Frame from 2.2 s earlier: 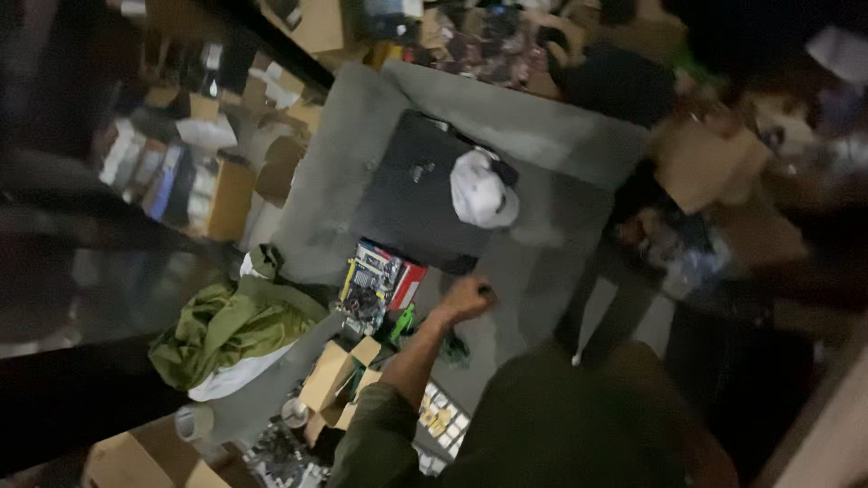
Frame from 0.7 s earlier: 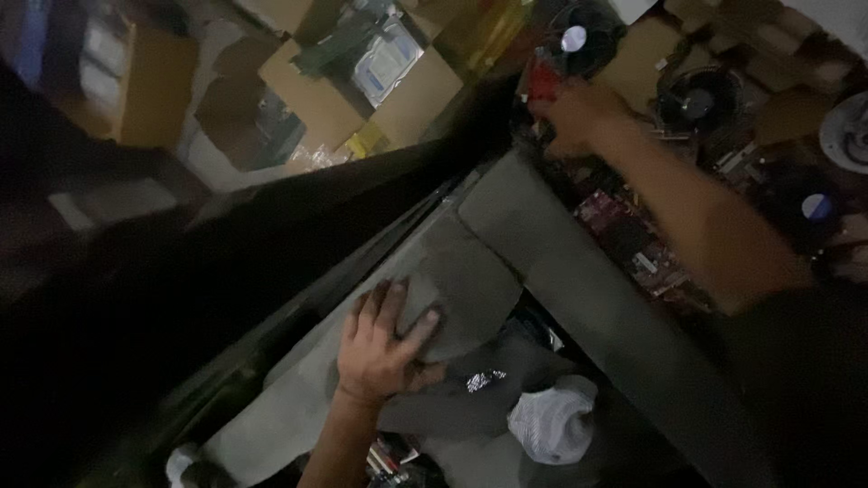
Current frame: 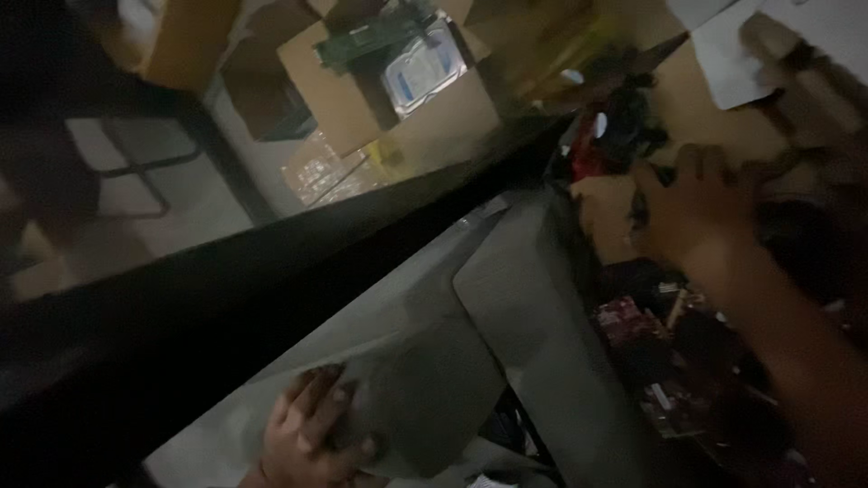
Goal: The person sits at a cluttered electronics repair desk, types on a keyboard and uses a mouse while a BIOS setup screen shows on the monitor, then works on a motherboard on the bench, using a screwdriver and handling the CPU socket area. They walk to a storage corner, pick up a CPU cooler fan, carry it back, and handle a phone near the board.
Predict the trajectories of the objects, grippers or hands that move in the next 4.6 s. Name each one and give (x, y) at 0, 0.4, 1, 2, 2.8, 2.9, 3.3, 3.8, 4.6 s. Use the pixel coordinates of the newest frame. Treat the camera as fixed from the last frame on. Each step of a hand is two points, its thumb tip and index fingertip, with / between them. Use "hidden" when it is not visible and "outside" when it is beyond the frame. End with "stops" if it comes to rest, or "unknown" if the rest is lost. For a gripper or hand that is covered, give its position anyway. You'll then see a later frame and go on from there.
black CPU cooler with pale label: (617, 125) (631, 151) (724, 251) hidden (667, 181) (668, 183) (653, 169) stops
white printed cardboard box: (800, 61) (800, 61) (800, 61) (800, 61) (800, 61) (800, 61) (800, 61) outside outside
left hand: (384, 461)/(376, 434) (376, 486)/(364, 430) (385, 459)/(372, 401) (405, 404)/(405, 352) (401, 442)/(385, 395) (401, 446)/(385, 396) (399, 436)/(383, 384) (394, 429)/(381, 381) (367, 433)/(350, 375)
right hand: (637, 233)/(643, 157) (577, 160)/(623, 92) (684, 232)/(649, 191) (659, 478)/(850, 474) (628, 166)/(697, 97) (646, 179)/(697, 125) (697, 218)/(775, 157) (836, 199)/outside outside

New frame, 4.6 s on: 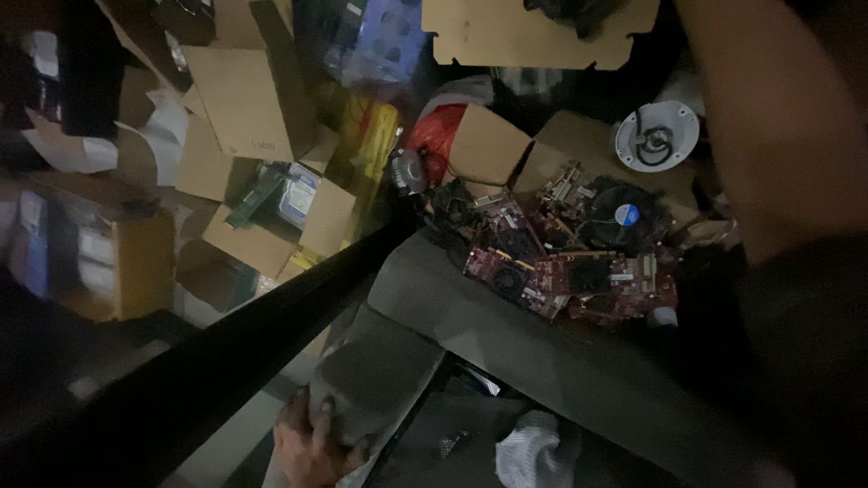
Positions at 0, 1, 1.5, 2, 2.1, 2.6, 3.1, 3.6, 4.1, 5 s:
black CPU cooler with dark hub: (576, 7) hidden hidden outside outside (545, 42) (518, 42) (514, 156) outside outside
white printed cardboard box: (540, 24) hidden hidden outside outside outside outside outside hidden hidden
left hand: (365, 437)/(325, 395) (385, 420)/(350, 373) (394, 414)/(359, 361) (388, 396)/(352, 353) (387, 393)/(353, 348) (383, 387)/(350, 348) (386, 381)/(350, 342) (386, 365)/(355, 317) outside outside

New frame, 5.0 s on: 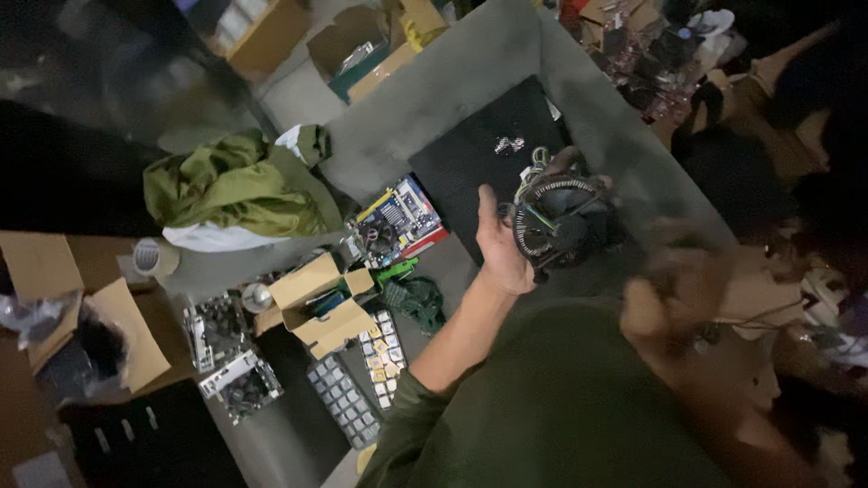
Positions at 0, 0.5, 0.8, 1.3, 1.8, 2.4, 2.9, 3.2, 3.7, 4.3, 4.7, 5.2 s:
black CPU cooler with dark hub: (562, 221) (591, 256) (623, 296) (735, 140) (619, 11) (622, 9) (622, 9) (622, 9) (622, 9) hidden hidden hidden
CPU cooler with blue Intel label: (681, 48) (681, 48) (681, 48) (681, 48) (681, 48) (681, 48) (670, 62) (713, 35) (790, 3) (604, 134) (529, 219) (552, 251)
left hand: (476, 181)/(572, 155) (529, 206)/(597, 202) (617, 273)/(616, 275) (499, 90)/(479, 49) (499, 98)/(482, 72) (509, 99)/(487, 59) (503, 100)/(482, 64) (492, 111)/(475, 71) (495, 99)/(472, 53) (491, 150)/(574, 124) (459, 197)/(533, 192) (476, 202)/(567, 201)
right hand: (636, 264)/(655, 214) (601, 299)/(618, 256) (601, 326)/(631, 267) (713, 148)/(756, 136) (612, 46)/(590, 9) (657, 48)/(658, 33) (654, 116)/(673, 69) (728, 66)/(712, 65) (815, 73)/(733, 52) (597, 204)/(635, 127) (582, 281)/(589, 225) (648, 288)/(657, 244)

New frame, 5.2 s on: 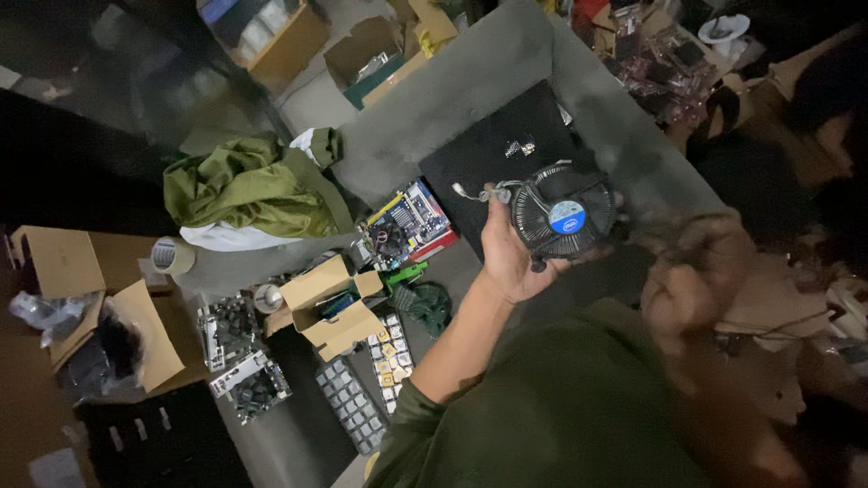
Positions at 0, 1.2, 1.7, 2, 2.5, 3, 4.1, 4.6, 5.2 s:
CPU cooler with blue Intel label: (562, 213) (599, 240) (624, 347) outside outside outside outside outside outside
left hand: (489, 183)/(579, 180) (617, 272)/(549, 199) (577, 326)/(570, 290) (573, 457)/(582, 449) outside outside outside outside outside
right hand: (661, 267)/(670, 222) (621, 254)/(595, 237) (617, 365)/(652, 319) outside/(603, 468) outside outside outside outside outside

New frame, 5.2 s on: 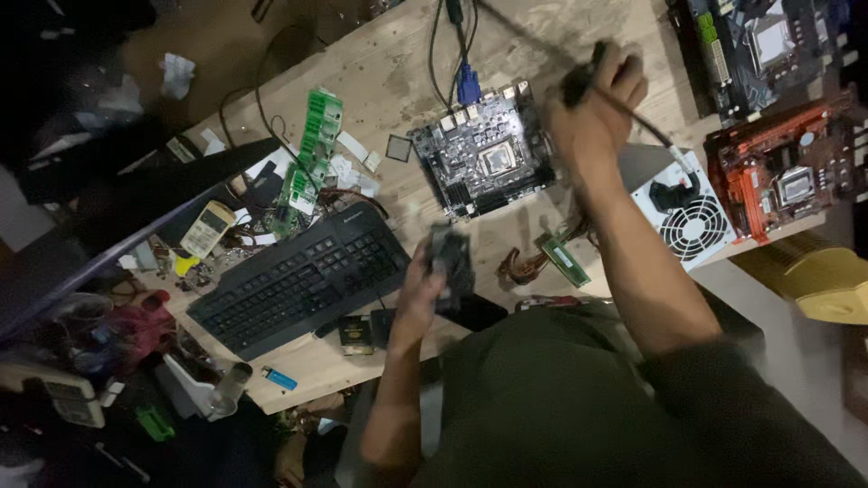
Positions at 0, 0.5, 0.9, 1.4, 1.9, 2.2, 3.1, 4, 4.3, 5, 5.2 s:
CPU cooler with blue Intel label: (450, 266) (489, 113) (514, 123) (478, 169) (511, 232) (556, 139) (603, 130) (587, 139) stops
black CPU cooler with blue label: (591, 81) (619, 82) (619, 82) (619, 82) (619, 82) (619, 82) hidden hidden hidden hidden hidden
small black motherboard: (486, 152) (486, 152) (486, 152) (486, 152) (486, 152) (486, 152) (486, 152) (486, 152) (486, 152) (470, 174) (469, 174)
left hand: (438, 270)/(438, 236) (481, 103)/(485, 73) (498, 104)/(506, 83) (477, 174)/(476, 150) (489, 227)/(510, 215) (561, 123)/(572, 102) (567, 190)/(561, 165) (533, 203)/(530, 187) (522, 207)/(524, 183) (507, 181)/(520, 171) (518, 173)/(518, 168)
right hand: (557, 98)/(613, 43) (524, 139)/(538, 130) (529, 151)/(530, 142) (649, 98)/(607, 42) (684, 83)/(695, 26) (545, 137)/(574, 66) (541, 135)/(544, 113) (535, 205)/(540, 191) (529, 212)/(530, 194) (543, 190)/(544, 184) (545, 187)/(544, 181)

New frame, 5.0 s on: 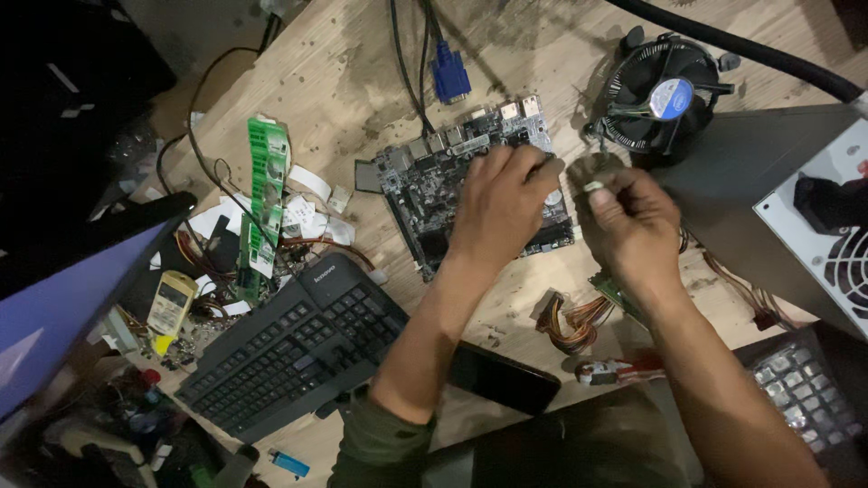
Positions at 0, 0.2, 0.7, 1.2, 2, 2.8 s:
black smartphone: (502, 378) (502, 378) (502, 378) (498, 358) (446, 261) (442, 248)
left hand: (536, 187)/(554, 170) (551, 174)/(551, 166) (490, 268)/(489, 262) (553, 354)/(481, 377) (500, 314)/(402, 228) (520, 305)/(428, 219)
right hand: (595, 192)/(595, 184) (596, 187)/(593, 180) (585, 165)/(585, 156) (592, 163)/(593, 153) (569, 179)/(551, 147) (601, 211)/(572, 183)

